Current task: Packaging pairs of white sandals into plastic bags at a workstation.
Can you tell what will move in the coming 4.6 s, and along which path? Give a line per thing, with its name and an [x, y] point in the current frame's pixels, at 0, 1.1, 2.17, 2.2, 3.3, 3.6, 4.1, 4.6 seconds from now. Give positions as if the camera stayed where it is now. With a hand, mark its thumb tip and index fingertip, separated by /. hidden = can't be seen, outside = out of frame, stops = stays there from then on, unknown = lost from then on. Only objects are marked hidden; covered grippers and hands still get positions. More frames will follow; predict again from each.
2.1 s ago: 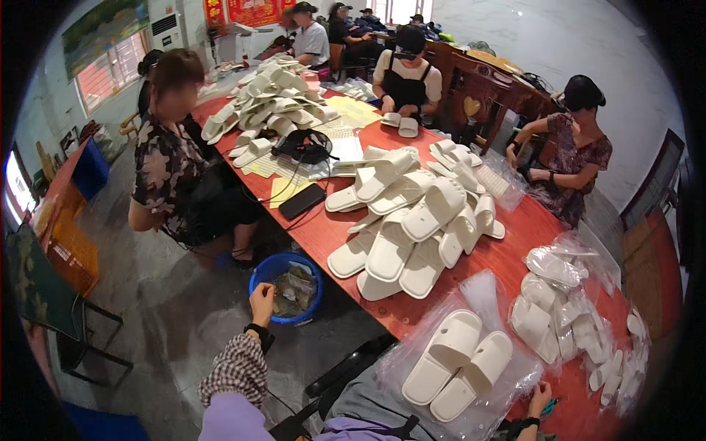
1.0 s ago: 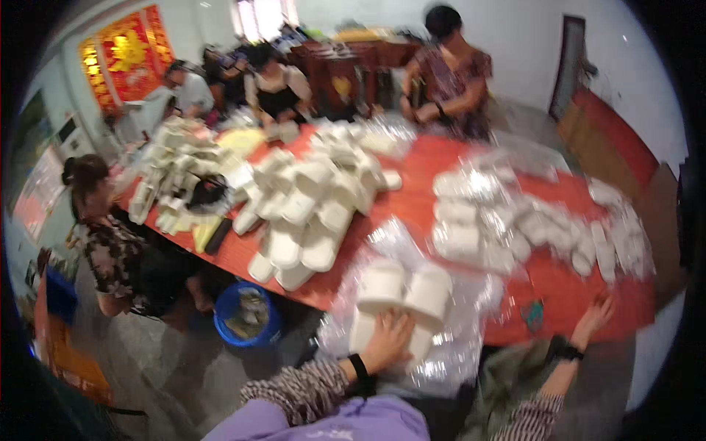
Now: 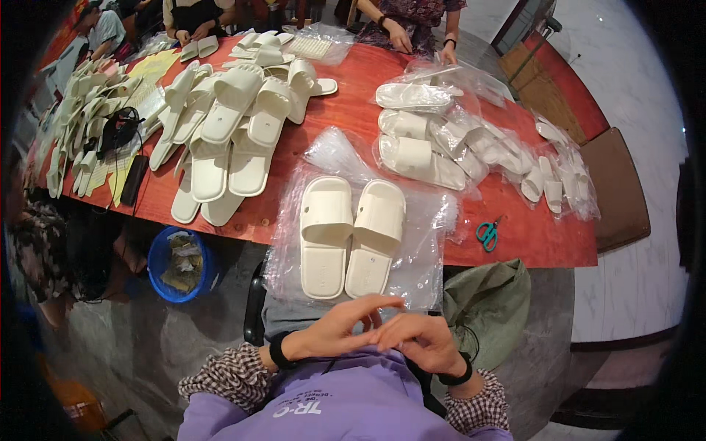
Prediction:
left hand: [380, 327]/[394, 300] [329, 313]/[340, 303] [339, 257]/[331, 258] [340, 255]/[331, 256] [350, 246]/[345, 244] [350, 248]/[349, 246] [336, 239]/[347, 223] [357, 196]/[358, 191]
right hand: [396, 341]/[387, 339] [497, 315]/[485, 314] [352, 250]/[364, 237] [351, 251]/[363, 239] [368, 178]/[363, 179] [323, 187]/[331, 187] [353, 181]/[354, 179] [365, 194]/[364, 195]

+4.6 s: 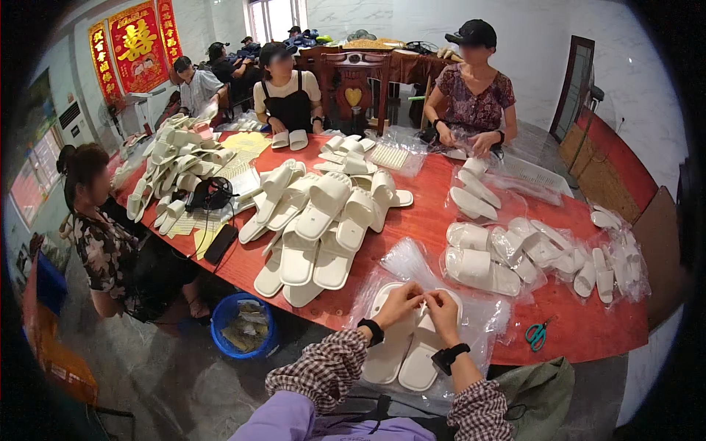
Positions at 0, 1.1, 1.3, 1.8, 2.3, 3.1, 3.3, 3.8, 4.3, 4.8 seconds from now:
white slide sandal: [388, 336] [388, 336] [388, 336] [388, 336] [388, 336] [388, 336] [390, 325] [388, 324] [388, 316] [393, 248]
white slide sandal: [428, 343] [428, 343] [428, 343] [428, 343] [428, 343] [428, 343] [431, 340] [431, 337] [421, 332] [420, 269]
left hand: [420, 296]/[421, 292] [416, 294]/[415, 295] [417, 295]/[417, 294] [416, 295]/[415, 295] [416, 297]/[415, 295] [404, 335]/[408, 324] [411, 357]/[420, 335] [419, 347]/[416, 329] [409, 339]/[406, 324] [410, 261]/[409, 251]
right hand: [427, 295]/[426, 296] [429, 291]/[425, 290] [428, 292]/[423, 290] [427, 293]/[423, 291] [425, 296]/[426, 295] [429, 290]/[430, 290] [436, 292]/[436, 292] [456, 307]/[456, 295] [445, 335]/[455, 316] [425, 347]/[442, 320]

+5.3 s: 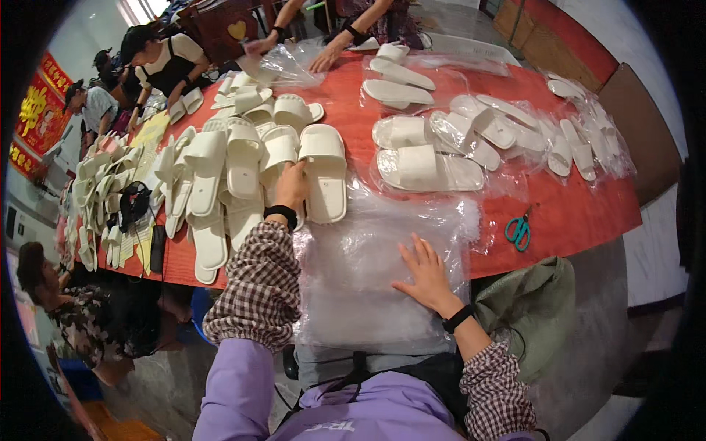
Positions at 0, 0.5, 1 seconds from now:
white slide sandal: [280, 165] [281, 180] [281, 180]
left hand: [304, 174]/[304, 160] [367, 265]/[373, 237] [371, 274]/[372, 245]
right hand: [394, 285]/[403, 246] [400, 270]/[403, 241] [476, 226]/[473, 210]

